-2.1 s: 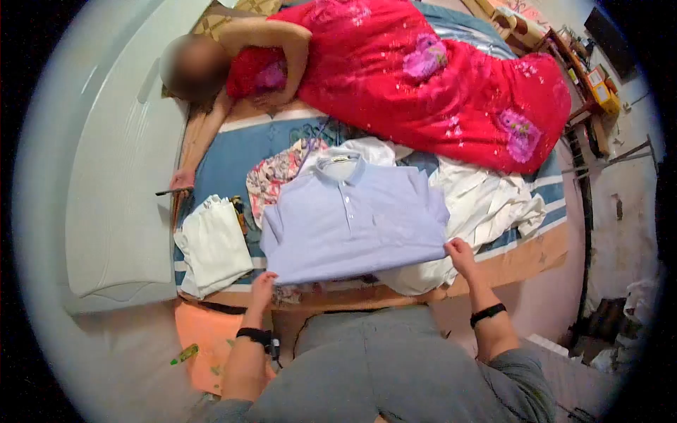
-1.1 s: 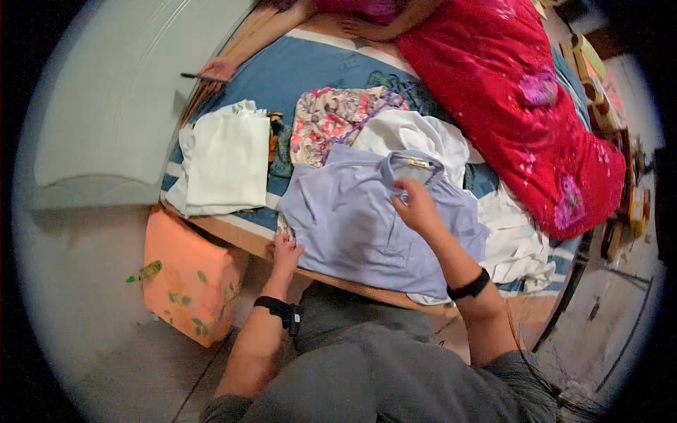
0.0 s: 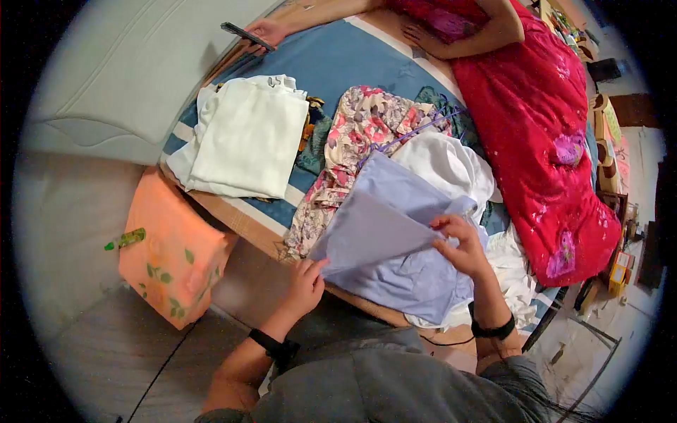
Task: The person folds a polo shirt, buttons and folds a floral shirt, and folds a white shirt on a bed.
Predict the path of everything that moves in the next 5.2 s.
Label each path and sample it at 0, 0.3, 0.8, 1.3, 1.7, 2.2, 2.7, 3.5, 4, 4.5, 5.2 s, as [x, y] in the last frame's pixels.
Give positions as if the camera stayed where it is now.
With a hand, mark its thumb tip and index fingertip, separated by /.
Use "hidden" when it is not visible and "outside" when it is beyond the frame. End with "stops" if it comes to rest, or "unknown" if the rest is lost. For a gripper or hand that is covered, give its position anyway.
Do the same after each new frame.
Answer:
lavender polo shirt: [400, 241] [398, 243] [390, 243] [421, 253] [451, 265] [450, 271] [486, 287] [446, 277] [460, 284] [423, 256] [400, 258]
left hand: [319, 276]/[327, 260] [320, 277]/[329, 268] [311, 258]/[308, 255] [346, 240]/[350, 230] [481, 237]/[485, 229] [479, 247]/[478, 238] [494, 259]/[494, 257] [450, 270]/[455, 263] [489, 264]/[492, 263] [351, 241]/[343, 219] [313, 283]/[309, 263]
right hand: [434, 243]/[443, 241] [436, 262]/[450, 260] [365, 171]/[373, 171] [432, 279]/[439, 272] [453, 311]/[459, 310] [451, 312]/[452, 312] [458, 344]/[465, 342] [449, 328]/[449, 325] [449, 323]/[449, 322] [438, 322]/[433, 324] [437, 323]/[439, 321]

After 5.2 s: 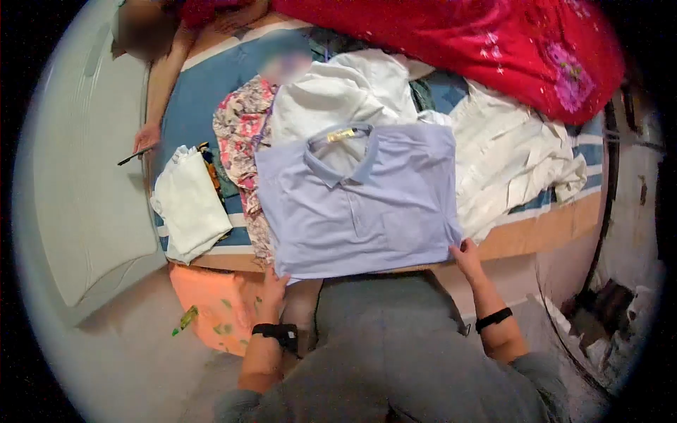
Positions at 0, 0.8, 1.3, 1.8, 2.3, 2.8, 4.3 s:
lavender polo shirt: [358, 206] [337, 211] [319, 211] [349, 204] [359, 199] [361, 197] [438, 188]
left hand: [289, 276]/[279, 262] [293, 267]/[285, 261] [284, 267]/[278, 263] [272, 209]/[267, 203] [280, 206]/[280, 197] [277, 196]/[275, 184] [437, 205]/[434, 188]
right hand: [452, 246]/[456, 241] [281, 185]/[279, 179] [265, 215]/[249, 200] [311, 271]/[293, 259] [307, 271]/[297, 260] [316, 256]/[319, 242] [455, 251]/[459, 236]

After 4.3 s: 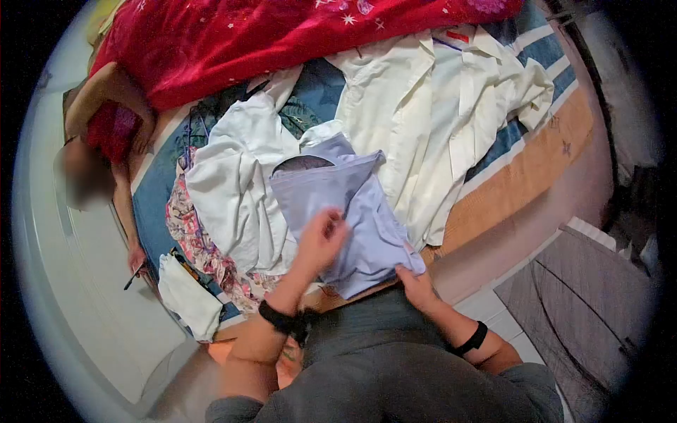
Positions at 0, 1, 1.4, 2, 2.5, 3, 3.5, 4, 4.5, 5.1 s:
lavender polo shirt: [344, 211] [286, 253] [294, 247] [275, 254] [282, 254] [277, 254] [203, 333] outside [185, 388] [210, 386]
left hand: [345, 232]/[338, 214] [263, 326]/[250, 312] [259, 318]/[259, 309] [233, 322]/[231, 313] [231, 322]/[230, 314] [226, 321]/[226, 314] [155, 339]/[151, 330] [123, 397]/[120, 391] [137, 383]/[136, 374] [152, 399]/[167, 402]
right hand: [397, 266]/[400, 245] [371, 295]/[356, 280] [404, 262]/[391, 246] [398, 264]/[393, 250] [398, 273]/[391, 258] [398, 255]/[392, 247] [366, 293]/[358, 274] unknown

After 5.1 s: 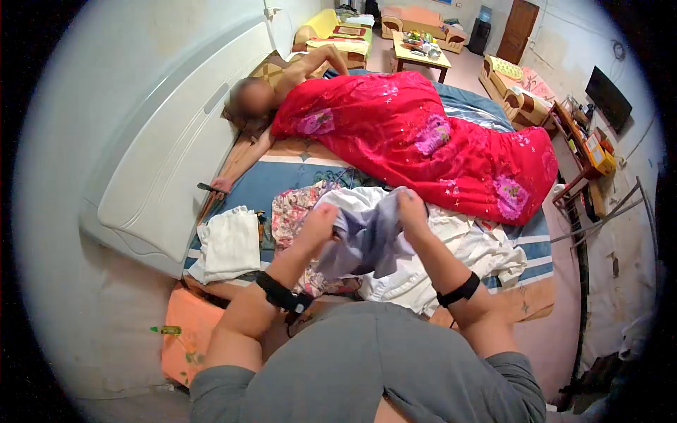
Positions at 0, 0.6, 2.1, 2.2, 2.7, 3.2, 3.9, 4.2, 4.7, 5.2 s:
lavender polo shirt: [366, 235] [363, 258] [370, 229] [367, 236] [357, 203] [347, 269] [356, 262] [359, 254] [358, 260] [361, 266]
left hand: [336, 207]/[341, 217] [369, 228]/[372, 233] [309, 227]/[313, 219] [309, 227]/[313, 219] [309, 205]/[314, 197] [322, 309]/[325, 306] [340, 260]/[340, 254] [342, 258]/[340, 252] [363, 239]/[369, 231] [361, 255]/[364, 256]
right hand: [399, 191]/[394, 196] [370, 240]/[366, 224] [424, 211]/[418, 203] [418, 214]/[412, 207] [404, 204]/[397, 194] [375, 310]/[370, 306] [372, 279]/[377, 269] [355, 284]/[360, 266] [372, 280]/[379, 270] [368, 287]/[372, 279]

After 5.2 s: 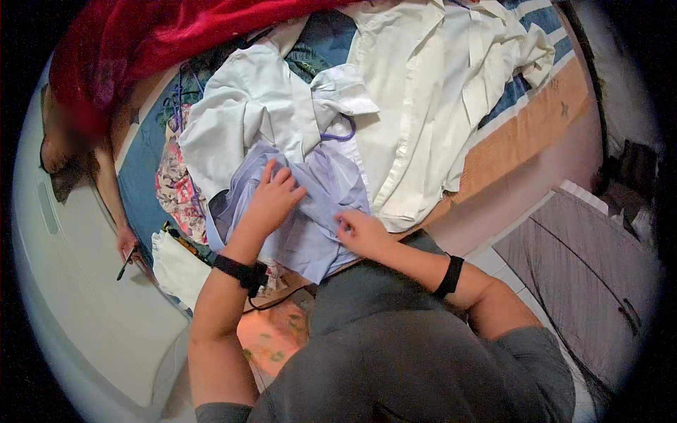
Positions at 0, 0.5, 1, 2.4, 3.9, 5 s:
lavender polo shirt: [307, 211] [308, 217] [300, 218] [302, 211] [328, 214] [307, 191]
left hand: [293, 198]/[300, 191] [304, 197]/[306, 193] [295, 226]/[297, 222] [207, 246]/[198, 231] [318, 295]/[312, 287] [274, 256]/[259, 252]
right hand: [342, 235]/[339, 211] [355, 185]/[357, 178] [330, 215]/[325, 198] [359, 238]/[364, 220] [379, 256]/[378, 245] [324, 219]/[330, 206]

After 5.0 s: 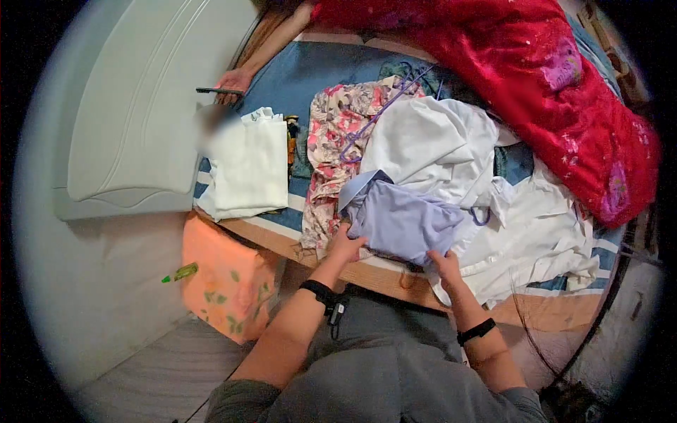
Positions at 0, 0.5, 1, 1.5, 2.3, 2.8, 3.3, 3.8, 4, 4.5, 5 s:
lavender polo shirt: [402, 222] [399, 237] [376, 259] [260, 178] [244, 177] stops
white shirt on purple hanger: [439, 157] [439, 157] [439, 157] [439, 157] [439, 157] [439, 157] [439, 157] [439, 157] [433, 175] [437, 183] [378, 198]
cream button-up shirt: [534, 238] [534, 238] [534, 238] [534, 238] [534, 238] [534, 238] [555, 240] [528, 242] [540, 246] stops
left hand: [366, 239]/[349, 223] [359, 259]/[353, 248] [330, 316]/[326, 303] [185, 223]/[183, 211] [326, 255]/[332, 237] [409, 300]/[413, 288] [409, 304]/[414, 288] [420, 253]/[418, 232] [425, 232]/[434, 204] [391, 190]/[394, 180] [241, 302]/[241, 279]
right hand: [429, 252]/[432, 248] [436, 277]/[434, 265] [420, 309]/[415, 298] [241, 225]/[253, 205] unknown

